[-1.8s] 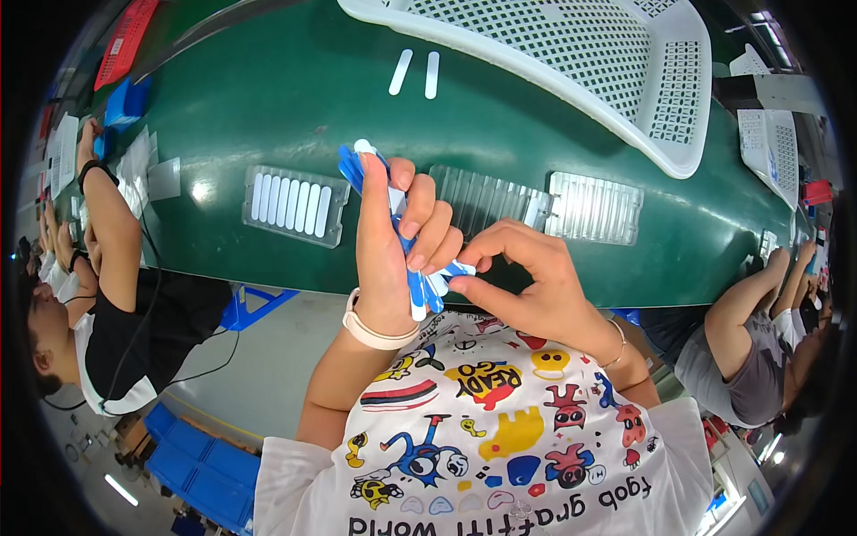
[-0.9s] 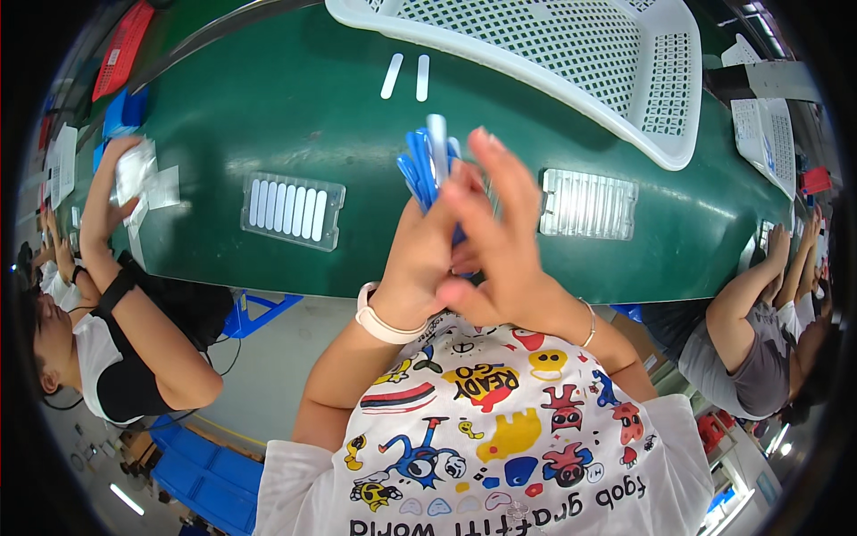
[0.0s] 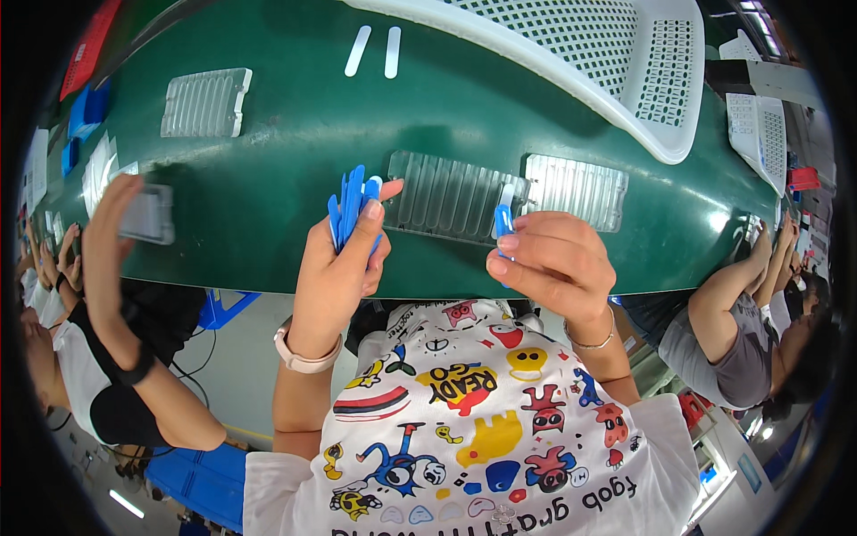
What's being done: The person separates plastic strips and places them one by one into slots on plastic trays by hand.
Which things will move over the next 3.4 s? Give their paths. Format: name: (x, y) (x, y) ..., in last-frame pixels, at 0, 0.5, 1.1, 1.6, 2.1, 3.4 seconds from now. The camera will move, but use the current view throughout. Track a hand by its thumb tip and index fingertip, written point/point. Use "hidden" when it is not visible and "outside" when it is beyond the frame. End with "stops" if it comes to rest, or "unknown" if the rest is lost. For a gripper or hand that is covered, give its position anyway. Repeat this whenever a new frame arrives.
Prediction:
bunch of blue and white plastic strips: (352, 214) (350, 223) (401, 274) (419, 273) (434, 278) (399, 276)
left hand: (374, 199)/(393, 193) (369, 214)/(383, 199) (426, 281)/(445, 305) (441, 267)/(457, 305) (455, 277)/(467, 322) (395, 252)/(430, 302)
right hand: (495, 267)/(493, 261) (502, 209)/(505, 187) (444, 250)/(445, 236) (447, 235)/(442, 226) (464, 244)/(451, 236) (510, 195)/(503, 181)

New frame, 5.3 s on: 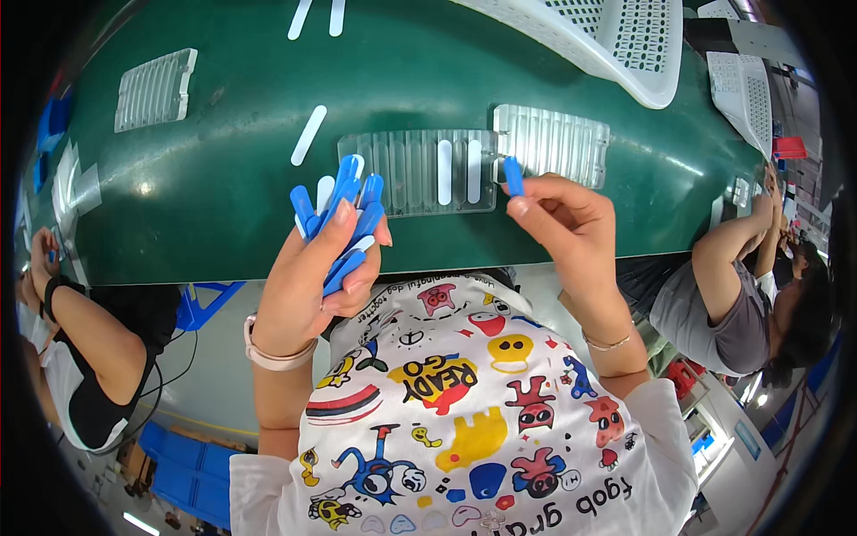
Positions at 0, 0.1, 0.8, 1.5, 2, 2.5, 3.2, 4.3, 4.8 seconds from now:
bunch of blue and white plastic strips: (340, 217) (339, 218) (339, 208) (354, 218) (357, 220) (361, 222) (394, 238) (363, 227) (362, 227)
blue and white plastic strip: (513, 178) (504, 181) (464, 157) (478, 164) (479, 160) (467, 164) hidden (451, 174) (451, 174)
blue and white plastic strip: hidden hidden hidden hidden hidden hidden (412, 201) (426, 175) (426, 175)
right hand: (517, 206)/(516, 191) (507, 210)/(505, 193) (496, 190)/(466, 154) (480, 217)/(481, 166) (480, 225)/(474, 186) (475, 210)/(475, 194) (419, 195)/(413, 194) (421, 202)/(421, 172) (433, 192)/(411, 174)

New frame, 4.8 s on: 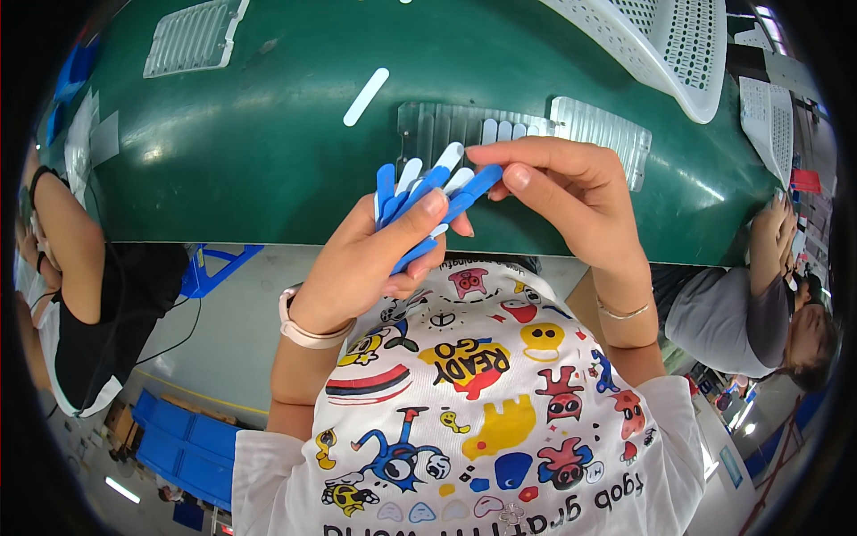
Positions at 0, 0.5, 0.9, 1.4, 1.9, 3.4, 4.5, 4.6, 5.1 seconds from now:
bunch of blue and white plastic strips: (416, 204) (400, 205) (405, 217) (420, 229) (418, 215) (381, 211) (397, 225) (399, 225) (364, 217)
blue and white plastic strip: (471, 192) (482, 148) (474, 151) stops
blue and white plastic strip: hidden hidden hidden (465, 75) (461, 132) (458, 152) stops
left hand: (438, 187)/(460, 231) (411, 187)/(437, 229) (412, 196)/(439, 241) (436, 221)/(452, 259) (430, 199)/(449, 250) (386, 194)/(412, 237) (406, 206)/(427, 244) (406, 208)/(430, 249) (376, 192)/(410, 232)
right hand: (499, 175)/(477, 154) (505, 138)/(508, 129) (480, 138)/(482, 119) (497, 97)/(507, 76) (490, 186)/(471, 161) (482, 131)/(479, 127) (492, 154)/(482, 106) (470, 172)/(456, 123) (495, 161)/(489, 144)

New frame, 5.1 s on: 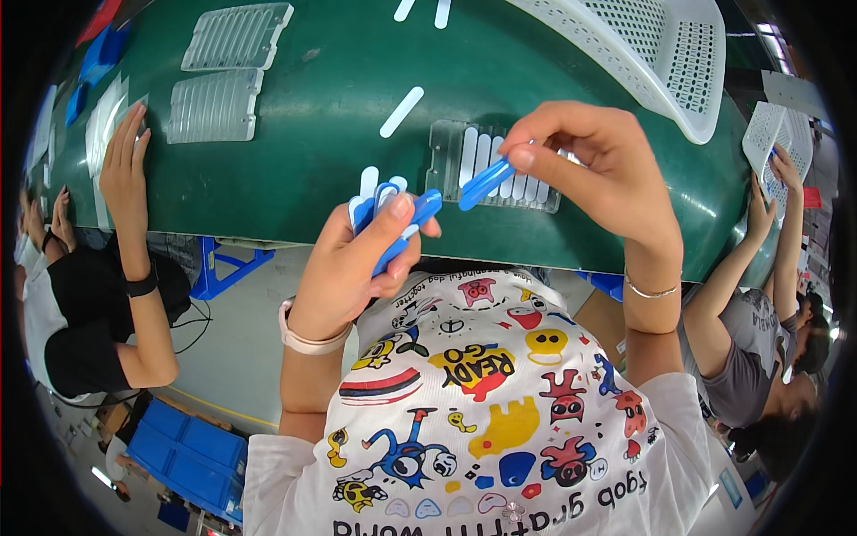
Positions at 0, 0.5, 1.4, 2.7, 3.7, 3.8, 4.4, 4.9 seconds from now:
bunch of blue and white plastic strips: (388, 217) (403, 214) (365, 194) (359, 193) (357, 178) (378, 175) (453, 164) (450, 151)
blue and white plastic strip: (402, 111) (402, 111) (402, 111) (402, 111) (541, 133) (566, 178) (661, 282) (657, 215)
left hand: (402, 192)/(431, 236) (431, 211)/(442, 230) (385, 180)/(410, 210) (379, 186)/(394, 210) (378, 170)/(398, 191) (400, 166)/(419, 188) (479, 153)/(489, 175) (474, 141)/(486, 165)
right hand: (515, 168)/(509, 153) (493, 152)/(473, 144) (508, 139)/(504, 131) (469, 160)/(477, 106) (572, 130)/(561, 111) (580, 172)/(581, 168) (641, 272)/(659, 294) (642, 219)/(660, 210)

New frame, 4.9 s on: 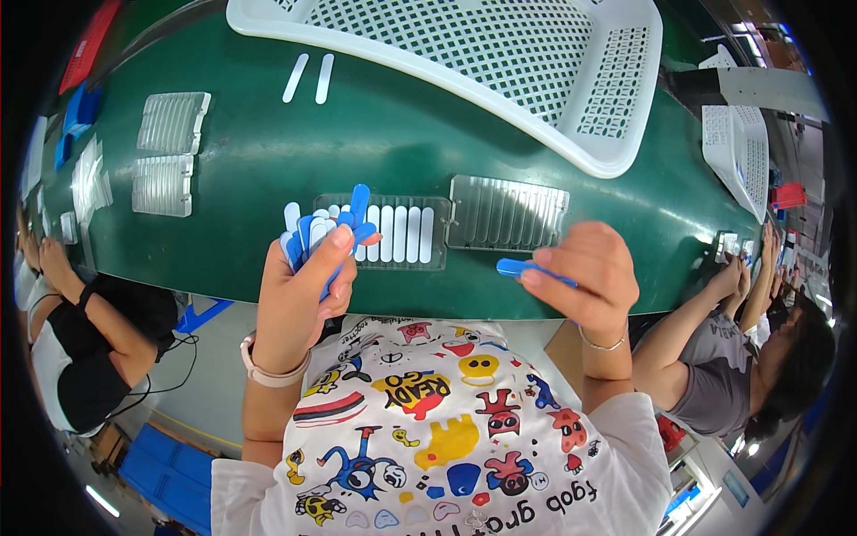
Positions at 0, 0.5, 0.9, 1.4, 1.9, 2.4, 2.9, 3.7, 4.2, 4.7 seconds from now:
bunch of blue and white plastic strips: (324, 234) (321, 227) (327, 229) (330, 224) (358, 230) (392, 244) (362, 238) (276, 248) (368, 236) (389, 247)
blue and white plastic strip: (533, 273) (491, 247) (486, 225) (480, 202) (475, 207) (467, 204) stops
blue and white plastic strip: (295, 78) (295, 78) (295, 78) (295, 78) (295, 78) (295, 78) (295, 78) (299, 121) (434, 232) (461, 239)
blue and white plastic strip: (324, 78) (324, 78) (324, 78) (324, 78) (324, 78) (324, 78) (324, 78) (309, 114) (470, 208) (530, 210)
blue and white plastic strip: hidden hidden (361, 201) (365, 199) (402, 209) (491, 215) (478, 208) stops
left hand: (339, 226)/(363, 239) (334, 217)/(361, 230) (343, 218)/(361, 234) (346, 218)/(364, 232) (380, 229)/(394, 249) (424, 242)/(423, 283) (390, 243)/(402, 259) (290, 239)/(311, 264) (405, 235)/(390, 289) (424, 243)/(431, 271)
right hand: (520, 276)/(525, 273) (499, 254)/(500, 247) (500, 194)/(482, 181) (479, 185)/(485, 174) (476, 196)/(487, 170) (510, 208)/(515, 196) (469, 200)/(471, 165) (335, 112)/(321, 101) (464, 242)/(457, 235) (514, 239)/(510, 224)

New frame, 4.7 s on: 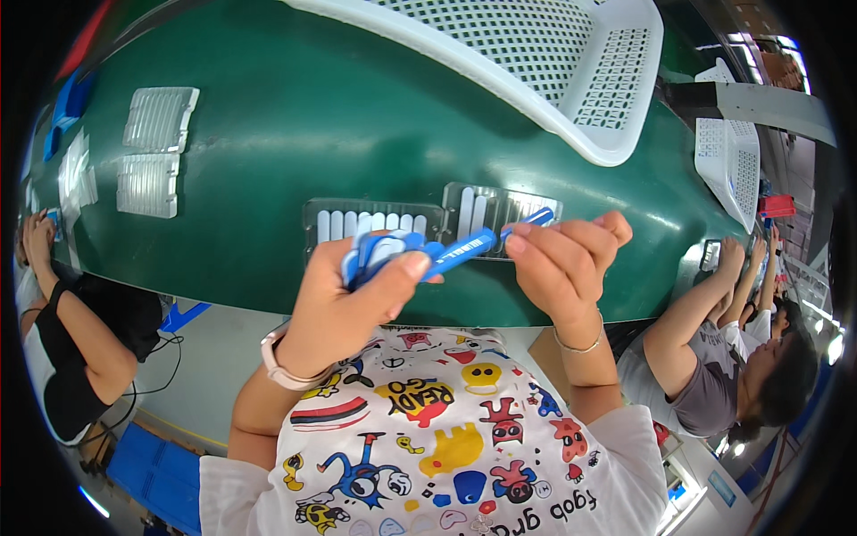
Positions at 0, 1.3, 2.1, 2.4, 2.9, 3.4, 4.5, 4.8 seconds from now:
bunch of blue and white plastic strips: (384, 257) (355, 256) (382, 270) (398, 272) (374, 256) (357, 243) (374, 232) (365, 230)
blue and white plastic strip: (459, 252) (435, 241) (459, 262) (474, 264) (502, 232) (507, 222) hidden hidden
blue and white plastic strip: (529, 222) (494, 224) hidden hidden (493, 225) hidden hidden hidden
left hand: (421, 255)/(427, 283) (392, 251)/(395, 275) (420, 272)/(420, 286) (436, 277)/(432, 291) (410, 252)/(420, 269) (391, 241)/(410, 261) (404, 236)/(427, 245) (396, 234)/(417, 243)
right hand: (512, 251)/(509, 237) (517, 216)/(498, 207) (478, 254)/(465, 198) (482, 280)/(472, 231) (518, 265)/(515, 246) (521, 259)/(523, 234) (502, 266)/(512, 223) (495, 257)/(510, 213)

